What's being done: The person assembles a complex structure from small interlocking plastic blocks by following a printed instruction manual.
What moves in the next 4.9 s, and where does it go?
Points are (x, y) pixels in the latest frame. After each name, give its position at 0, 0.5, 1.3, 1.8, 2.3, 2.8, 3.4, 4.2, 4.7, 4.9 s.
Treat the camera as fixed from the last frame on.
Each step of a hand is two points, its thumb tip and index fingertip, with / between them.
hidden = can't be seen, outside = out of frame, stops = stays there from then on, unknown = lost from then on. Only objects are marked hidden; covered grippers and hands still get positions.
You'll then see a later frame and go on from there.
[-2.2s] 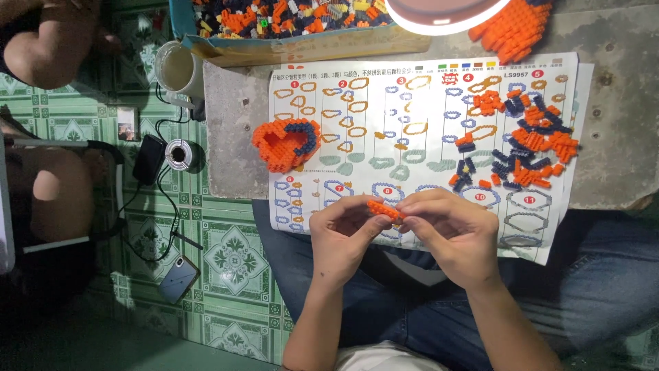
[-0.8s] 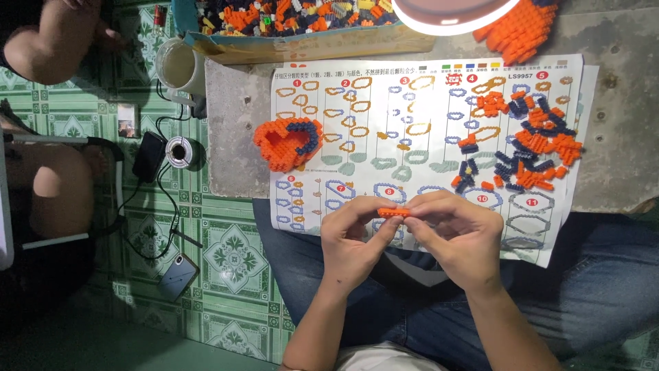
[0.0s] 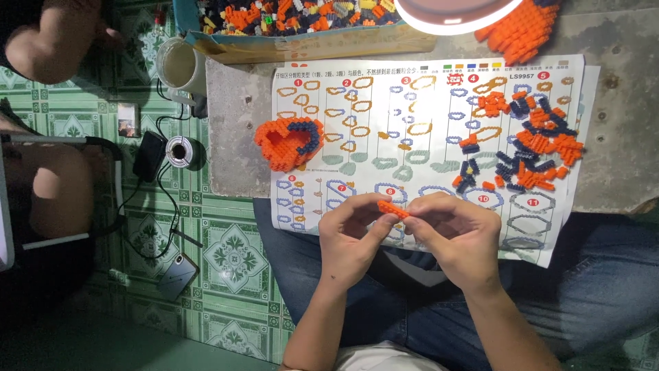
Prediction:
flat orange block assembly: (392, 209) (391, 209) (391, 206) (380, 192) (390, 179) stops
left hand: (400, 219)/(392, 197) (395, 219)/(392, 202) (399, 215)/(389, 192) (382, 195)/(370, 175) (395, 180)/(376, 156) (472, 171)/(477, 161) (492, 138)/(507, 128) (490, 144)/(499, 138) (450, 253)/(458, 242) (441, 261)/(447, 249)
right hand: (409, 221)/(410, 210) (405, 224)/(407, 215) (405, 218)/(405, 207) (397, 213)/(395, 186) (398, 226)/(390, 204) (578, 167)/(582, 151) (538, 137)/(529, 129) (548, 147)/(549, 138) (461, 242)/(465, 238) (449, 250)/(452, 248)

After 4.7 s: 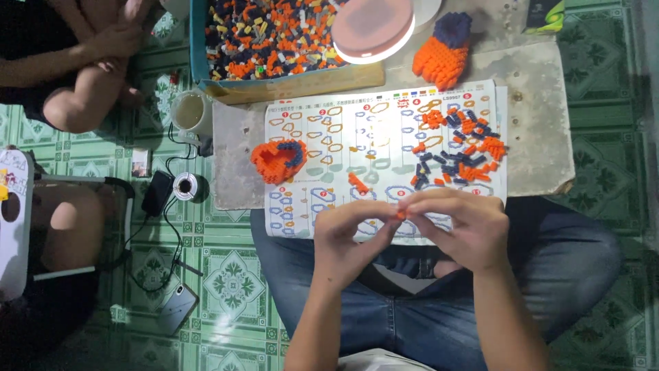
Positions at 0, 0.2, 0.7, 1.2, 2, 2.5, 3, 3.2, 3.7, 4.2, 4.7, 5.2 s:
small orange block strip: (399, 214) (394, 220) (392, 219) (384, 209) (371, 202) (366, 204) (371, 208) (371, 207) (373, 205) (376, 195) (404, 176) (400, 183)
tiny orange block: hidden hidden hidden hidden (441, 162) (375, 192) hidden hidden hidden hidden hidden hidden
left hand: (400, 224)/(399, 209) (392, 230)/(391, 215) (391, 231)/(389, 213) (382, 217)/(379, 206) (366, 210)/(369, 202) (367, 215)/(364, 200) (367, 219)/(366, 202) (368, 218)/(367, 201) (371, 216)/(371, 201) (369, 201)/(365, 181) (371, 187)/(354, 166) (361, 193)/(356, 177)
right hand: (408, 215)/(407, 208) (399, 223)/(398, 218) (406, 232)/(398, 220) (430, 191)/(426, 186) (447, 174)/(445, 158) (386, 197)/(379, 192) (377, 207)/(371, 201) (379, 207)/(375, 201) (382, 208)/(374, 201) (397, 204)/(388, 193) (410, 184)/(404, 170) (402, 194)/(397, 183)

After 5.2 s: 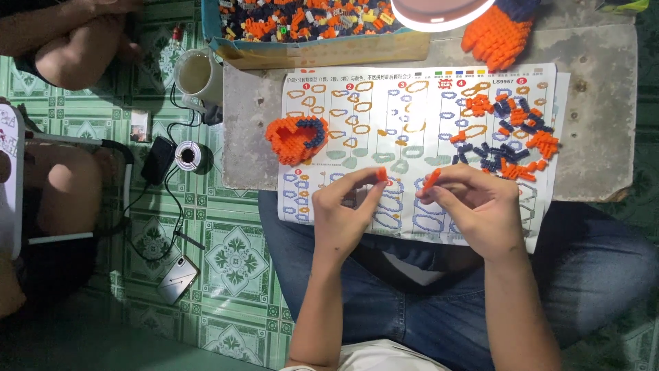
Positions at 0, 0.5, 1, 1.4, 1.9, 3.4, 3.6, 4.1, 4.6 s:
flat orange block assembly: (381, 175) (390, 187) (396, 190) (396, 189) (398, 193) (400, 197) (401, 196) (388, 197) (388, 196)
small orange block strip: (430, 180) (417, 179) (406, 184) (404, 182) (403, 188) (405, 191) (406, 192) hidden hidden
left hand: (386, 188)/(382, 169) (394, 200)/(388, 180) (396, 203)/(393, 183) (394, 203)/(393, 184) (396, 207)/(395, 185) (398, 213)/(398, 191) (399, 213)/(399, 190) (398, 206)/(395, 194) (396, 203)/(394, 192)
right hand: (432, 192)/(428, 180) (420, 199)/(416, 184) (407, 205)/(403, 188) (408, 205)/(404, 188) (407, 213)/(403, 195) (407, 213)/(403, 199) (405, 212)/(402, 200) (394, 217)/(393, 207) (395, 213)/(392, 200)

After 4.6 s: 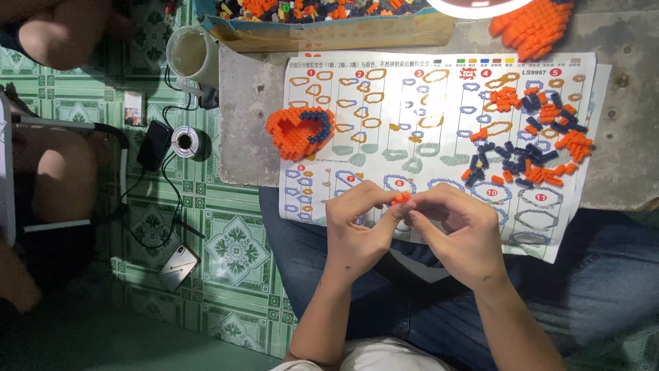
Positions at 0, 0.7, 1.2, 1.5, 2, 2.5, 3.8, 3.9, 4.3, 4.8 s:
flat orange block assembly: (401, 198) (406, 205) (403, 207) (401, 199) (403, 196) (401, 193) (404, 165) (391, 161) stops
left hand: (409, 206)/(408, 194) (414, 214)/(412, 201) (410, 210)/(407, 197) (410, 206)/(406, 191) (411, 200)/(409, 188) (416, 200)/(406, 184) (403, 179)/(407, 148) (430, 188)/(445, 163) (536, 177)/(532, 171) (524, 172)/(521, 164)
right hand: (408, 215)/(405, 201) (408, 213)/(410, 207) (406, 214)/(408, 204) (406, 211)/(408, 197) (411, 206)/(413, 195) (416, 201)/(417, 189) (571, 175)/(567, 156) (567, 181)/(570, 163) (559, 186)/(564, 171) (584, 168)/(601, 158)

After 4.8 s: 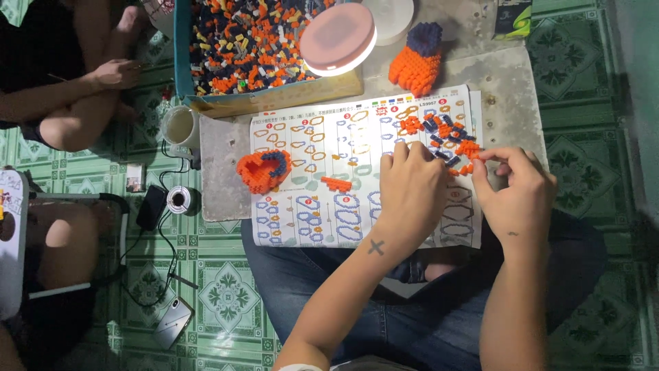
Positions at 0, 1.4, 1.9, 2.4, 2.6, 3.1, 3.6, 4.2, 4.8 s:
small orange block strip: hidden (371, 224) (367, 214) (353, 211) (354, 210) (353, 215) (350, 218) (351, 214) (358, 212)
tiny orange block: hidden (424, 168) (424, 168) (426, 168) (424, 169) (354, 213) (348, 217) hidden hidden
left hand: (437, 177)/(435, 171) (371, 227)/(363, 218) (371, 219)/(363, 204) (351, 213)/(342, 199) (353, 215)/(345, 205) (363, 221)/(349, 206) (364, 221)/(348, 206) (363, 218)/(348, 203) (363, 216)/(353, 200)
right hand: (480, 167)/(485, 156) (384, 227)/(374, 222) (375, 220)/(369, 217) (440, 175)/(441, 165) (434, 177)/(434, 165) (369, 221)/(364, 216) (365, 223)/(361, 214) (364, 219)/(360, 210) (369, 216)/(361, 209)

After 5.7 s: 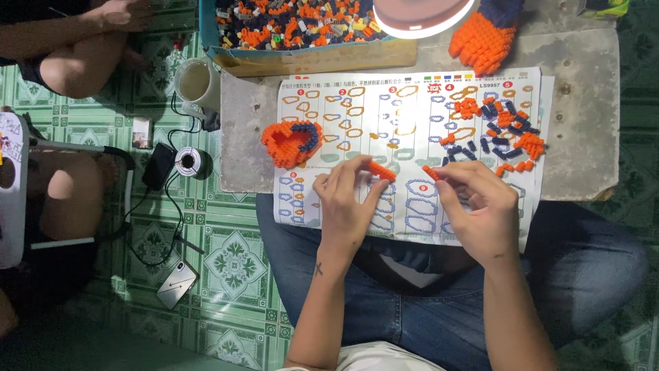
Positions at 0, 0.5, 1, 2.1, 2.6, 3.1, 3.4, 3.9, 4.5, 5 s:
flat orange block assembly: (381, 171) (363, 178) (385, 190) (390, 193) (390, 192) (390, 194) (391, 195) (387, 194) (387, 195) (395, 197)
small orange block strip: (431, 173) (427, 178) (414, 184) hidden hidden hidden hidden hidden hidden hidden
left hand: (390, 181)/(373, 156) (365, 184)/(357, 159) (388, 197)/(380, 171) (398, 200)/(388, 180) (396, 199)/(387, 180) (402, 201)/(393, 183) (402, 201)/(394, 188) (397, 199)/(391, 189) (399, 198)/(391, 189) (392, 204)/(393, 189)
right hand: (436, 181)/(434, 169) (430, 187)/(428, 174) (414, 197)/(411, 185) (399, 208)/(397, 194) (396, 206)/(394, 194) (396, 207)/(394, 194) (398, 205)/(394, 194) (393, 206)/(393, 194) (392, 205)/(392, 193) (401, 204)/(401, 192)

